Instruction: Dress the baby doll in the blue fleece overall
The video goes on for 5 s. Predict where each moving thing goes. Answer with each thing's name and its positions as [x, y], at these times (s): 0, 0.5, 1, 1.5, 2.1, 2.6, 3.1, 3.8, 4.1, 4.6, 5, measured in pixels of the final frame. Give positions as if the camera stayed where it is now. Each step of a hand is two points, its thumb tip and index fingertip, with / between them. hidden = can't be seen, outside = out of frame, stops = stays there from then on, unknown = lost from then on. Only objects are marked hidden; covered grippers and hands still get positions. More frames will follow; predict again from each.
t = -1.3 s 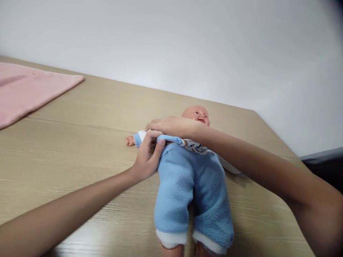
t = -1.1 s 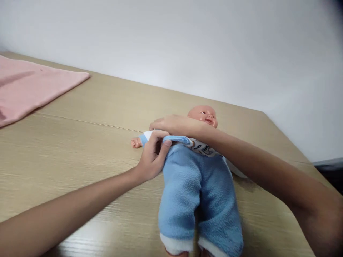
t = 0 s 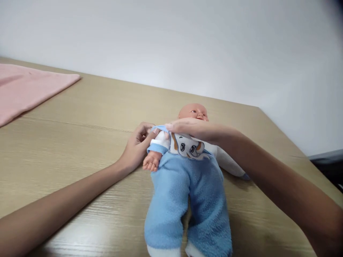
baby doll in a white-sleeved top: [189, 151] [187, 154] [193, 155] [192, 155] [188, 159] [188, 159] [187, 160] [191, 164] [192, 167] [190, 167] [186, 167]
blue fleece overall with elephant bib: [189, 186] [189, 188] [197, 191] [196, 191] [196, 197] [201, 197] [195, 196] [198, 203] [202, 208] [194, 207] [192, 208]
left hand: [160, 130]/[156, 132] [163, 127]/[158, 129] [170, 135]/[162, 129] [161, 154]/[163, 133] [156, 153]/[155, 135] [217, 153]/[215, 143] [234, 162]/[235, 163] [245, 174]/[242, 174] [245, 170]/[246, 173] [268, 165]/[244, 157] [269, 166]/[252, 159]
right hand: [167, 132]/[164, 141] [168, 125]/[171, 132] [175, 129]/[179, 131] [172, 128]/[167, 128] [192, 143]/[191, 142] [231, 173]/[234, 154] [249, 167]/[259, 153] [226, 168]/[231, 162] [231, 179]/[224, 166] [224, 180]/[218, 153] [220, 175]/[215, 163]

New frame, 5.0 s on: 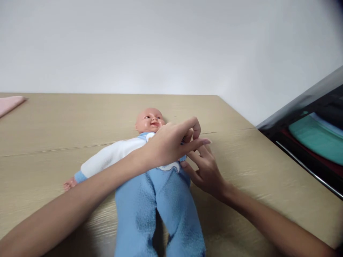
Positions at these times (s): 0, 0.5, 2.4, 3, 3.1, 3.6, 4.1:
baby doll in a white-sleeved top: [152, 163] [152, 165] [151, 161] [149, 163] [148, 163] [149, 158] [152, 156]
blue fleece overall with elephant bib: [156, 199] [155, 201] [156, 195] [154, 198] [153, 199] [156, 193] [162, 177]
left hand: [207, 142]/[193, 140] [209, 133]/[195, 135] [169, 135]/[177, 136] [168, 141]/[172, 141] [168, 141]/[173, 141] [167, 135]/[172, 133] [203, 206]/[200, 194]
right hand: [182, 162]/[177, 153] [182, 159]/[177, 156] [162, 134]/[163, 138] [198, 154]/[188, 143] [198, 153]/[189, 142] [194, 146]/[191, 135] [178, 143]/[181, 148]

